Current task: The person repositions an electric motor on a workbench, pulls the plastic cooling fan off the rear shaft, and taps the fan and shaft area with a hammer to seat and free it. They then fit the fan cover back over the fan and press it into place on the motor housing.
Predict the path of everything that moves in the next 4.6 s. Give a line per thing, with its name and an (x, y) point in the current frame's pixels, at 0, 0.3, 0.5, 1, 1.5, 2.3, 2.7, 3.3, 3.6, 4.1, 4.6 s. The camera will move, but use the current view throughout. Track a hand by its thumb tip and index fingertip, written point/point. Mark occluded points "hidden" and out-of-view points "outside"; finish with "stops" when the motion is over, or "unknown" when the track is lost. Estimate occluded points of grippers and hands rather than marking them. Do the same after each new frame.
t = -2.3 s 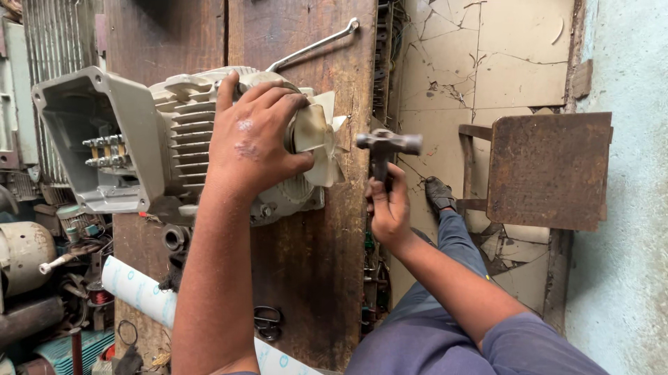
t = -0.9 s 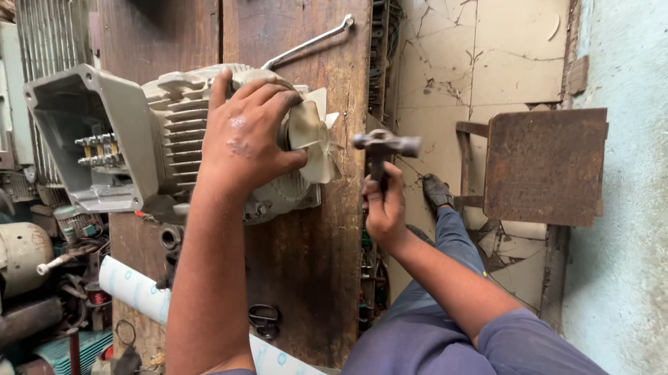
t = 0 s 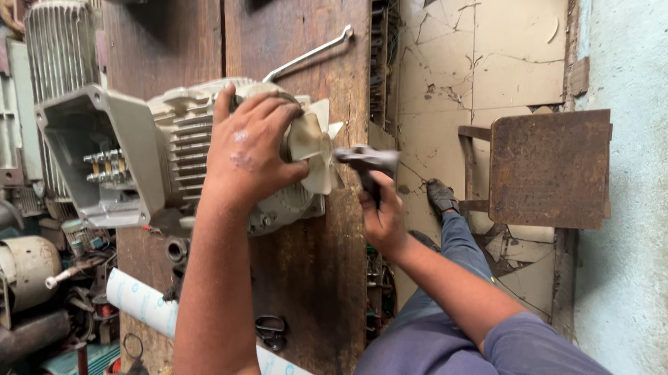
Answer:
ball-peen hammer: (368, 174) (355, 178) (388, 158) (369, 161) (368, 172) (378, 163) (378, 156) (384, 164) (376, 166) (361, 156) (380, 171)
right hand: (365, 188)/(370, 173) (360, 193)/(362, 177) (378, 177)/(381, 162) (365, 177)/(369, 162) (364, 189)/(368, 174) (364, 181)/(370, 164) (371, 174)/(375, 158) (373, 185)/(379, 170) (367, 182)/(373, 166) (364, 174)/(368, 161) (368, 188)/(372, 173)

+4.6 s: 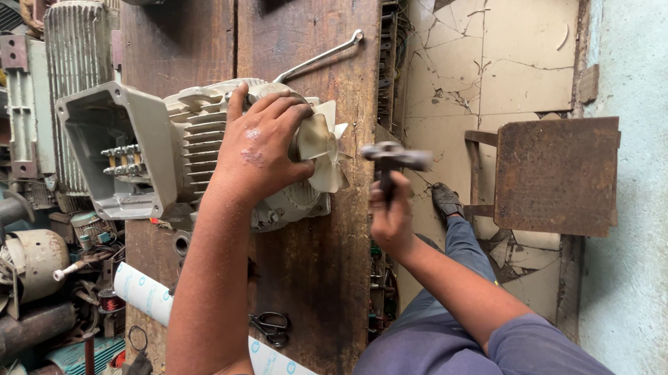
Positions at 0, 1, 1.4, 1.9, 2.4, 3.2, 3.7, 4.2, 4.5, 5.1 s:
ball-peen hammer: (385, 172) (362, 176) (362, 177) (384, 168) (369, 171) (370, 168) (384, 168) (363, 174) stops

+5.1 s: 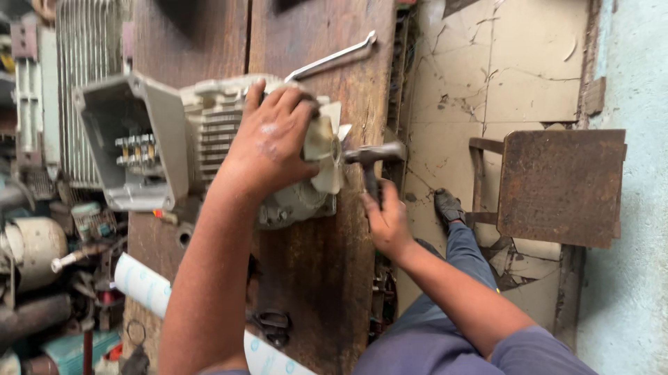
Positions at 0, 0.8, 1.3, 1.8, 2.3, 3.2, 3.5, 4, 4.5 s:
ball-peen hammer: (369, 176) (385, 173) (388, 174) (402, 161) (372, 167) (394, 164) (376, 167) (380, 167) (424, 174)
white plastic cooling fan: (328, 149) (329, 149) (327, 148) (328, 149) (327, 146) (327, 146) (326, 147) (328, 145) (346, 123)
left hand: (316, 171)/(311, 110) (313, 167)/(312, 107) (316, 168)/(311, 106) (320, 170)/(313, 107) (318, 166)/(314, 106) (319, 161)/(317, 102) (315, 165)/(312, 108) (323, 165)/(316, 107) (346, 136)/(338, 90)
right hand: (369, 193)/(375, 180) (378, 199)/(383, 173) (375, 199)/(382, 177) (390, 176)/(390, 163) (373, 178)/(372, 164) (385, 172)/(383, 162) (366, 178)/(368, 160) (362, 178)/(364, 166) (418, 179)/(415, 169)

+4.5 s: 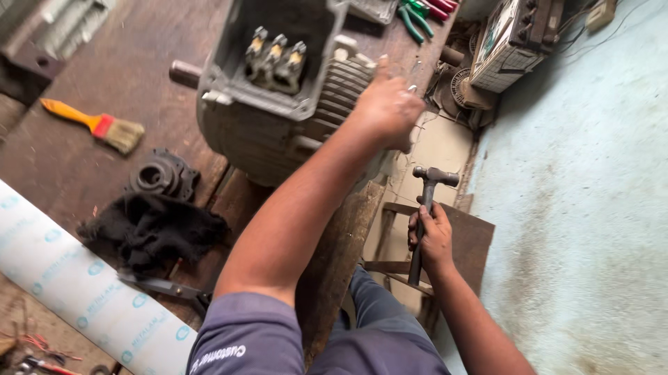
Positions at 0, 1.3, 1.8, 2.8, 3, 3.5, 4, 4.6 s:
ball-peen hammer: (426, 203) (419, 212) (422, 209) (400, 188) (417, 195) (423, 194) (400, 187) (407, 178)
white plastic cooling fan: (405, 141) (384, 158) (382, 150) stops
left hand: (404, 149)/(408, 115) (392, 127)/(396, 119) (390, 167)/(416, 106) (369, 168)/(380, 125) stops
right hand: (423, 205)/(416, 198) (409, 212)/(405, 204) (403, 212)/(400, 203) (379, 200)/(381, 186) (387, 201)/(389, 186) (395, 205)/(391, 195) (377, 205)/(377, 194) (383, 193)/(386, 182)

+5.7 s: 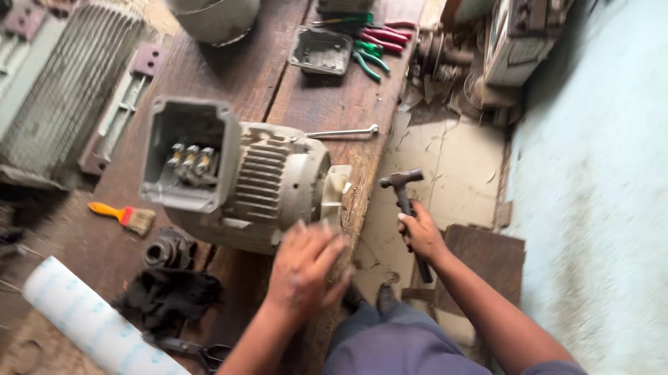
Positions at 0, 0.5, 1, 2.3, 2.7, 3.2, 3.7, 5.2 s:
ball-peen hammer: (405, 206) (366, 134) (317, 109) (330, 108) stops
white plastic cooling fan: (335, 196) (335, 196) (335, 196) (332, 193) (332, 180) (331, 197) (335, 195) (379, 201)
left hand: (347, 270)/(342, 240) (351, 264)/(347, 251) (338, 230)/(339, 223) (349, 225)/(332, 225) (352, 202)/(326, 211) (333, 234)/(320, 237) (338, 231)/(332, 222) (346, 253)/(355, 239)
right hand: (400, 214)/(399, 203) (377, 150)/(371, 131) (332, 112)/(315, 104) (364, 176)/(342, 169) (373, 156)/(349, 144) (362, 160)/(335, 145) (358, 159)/(342, 163) (377, 166)/(372, 163)

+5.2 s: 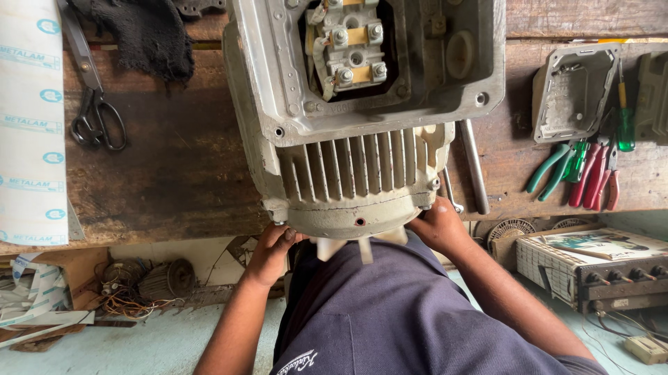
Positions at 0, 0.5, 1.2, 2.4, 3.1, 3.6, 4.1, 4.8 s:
white plastic cooling fan: (360, 246) (356, 246) (356, 249) (354, 238) (361, 237) (367, 233) (358, 233) (352, 216)
left hand: (288, 234)/(310, 223) (303, 238)/(319, 231) (306, 238)/(319, 243) (308, 234)/(311, 241) (304, 233)/(307, 234) (315, 237)/(321, 231) (316, 236)/(330, 230) (314, 241)/(313, 225)
right hand: (403, 219)/(405, 207) (420, 219)/(406, 197) (417, 213)/(402, 210) (410, 209)/(405, 212) (420, 211)/(410, 206) (425, 219)/(417, 200) (406, 237)/(418, 206) (425, 211)/(431, 198)

